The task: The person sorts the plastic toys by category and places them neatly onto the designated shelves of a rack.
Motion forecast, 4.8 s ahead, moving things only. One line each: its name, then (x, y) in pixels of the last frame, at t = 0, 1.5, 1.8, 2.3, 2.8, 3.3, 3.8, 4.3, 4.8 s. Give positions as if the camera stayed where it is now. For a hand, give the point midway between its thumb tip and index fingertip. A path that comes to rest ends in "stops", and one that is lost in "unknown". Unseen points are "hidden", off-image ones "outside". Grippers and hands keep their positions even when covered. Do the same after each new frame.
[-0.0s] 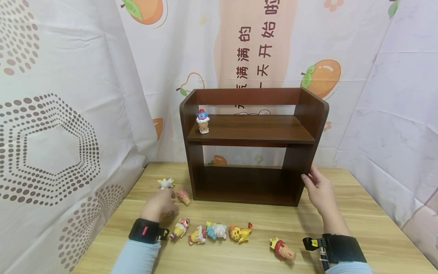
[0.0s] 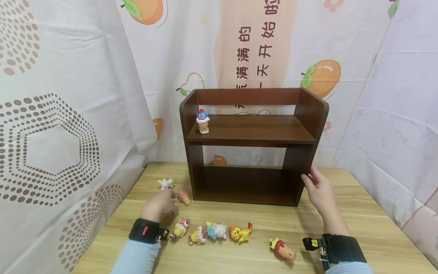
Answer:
blue and pink ice cream cone figurine: hidden hidden (173, 207) (172, 202) (170, 194) (168, 186) (167, 182) (169, 179) (170, 177)
left hand: (178, 206) (176, 213) (176, 215) (175, 212) (176, 196) (175, 188) (172, 183) (175, 178) (175, 175)

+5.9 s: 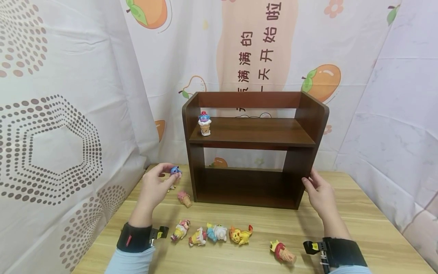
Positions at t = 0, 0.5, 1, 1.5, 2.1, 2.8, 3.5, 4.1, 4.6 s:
blue and pink ice cream cone figurine: (175, 174) (180, 176) (188, 179) (195, 182) (205, 184) (213, 171) (216, 153) (218, 139) (220, 130)
left hand: (179, 172) (184, 174) (191, 177) (199, 180) (210, 183) (217, 168) (221, 149) (220, 134) (225, 122)

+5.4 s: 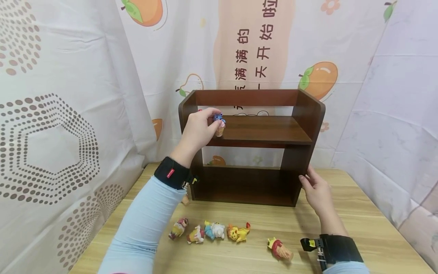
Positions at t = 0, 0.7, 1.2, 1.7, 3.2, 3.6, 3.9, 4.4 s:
left hand: (225, 117) (225, 116) (225, 117) (223, 118) (223, 117) (219, 111) (214, 107) (202, 113)

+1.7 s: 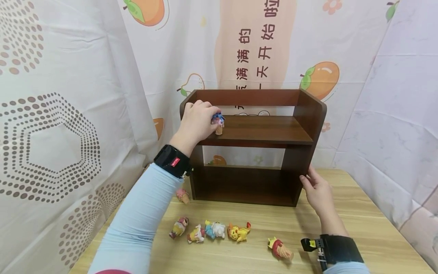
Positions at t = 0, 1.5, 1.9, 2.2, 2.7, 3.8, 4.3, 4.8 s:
left hand: (224, 118) (224, 116) (220, 111) (215, 107) (203, 113) (181, 149) (181, 160) (181, 167)

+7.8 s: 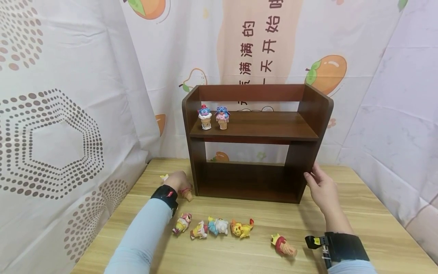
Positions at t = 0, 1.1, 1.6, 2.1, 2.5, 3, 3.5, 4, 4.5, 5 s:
pink ice cream cone figurine: (187, 194) (183, 196) (182, 196) (180, 196) (179, 190) (177, 183) (177, 181) (181, 180) (187, 182) (197, 183)
left hand: (189, 191) (189, 190) (189, 193) (186, 193) (185, 184) (183, 179) (183, 176) (187, 174) (194, 176) (205, 177)

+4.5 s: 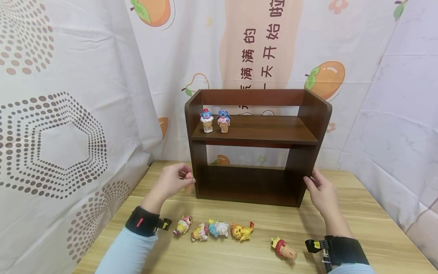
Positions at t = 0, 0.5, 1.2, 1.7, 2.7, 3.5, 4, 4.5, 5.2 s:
pink ice cream cone figurine: (189, 183) (198, 184) (214, 176) (223, 168) (234, 148) (239, 130) (243, 126) stops
left hand: (196, 178) (206, 179) (221, 171) (230, 165) (241, 144) (246, 124) (251, 120) (253, 118) (255, 118)

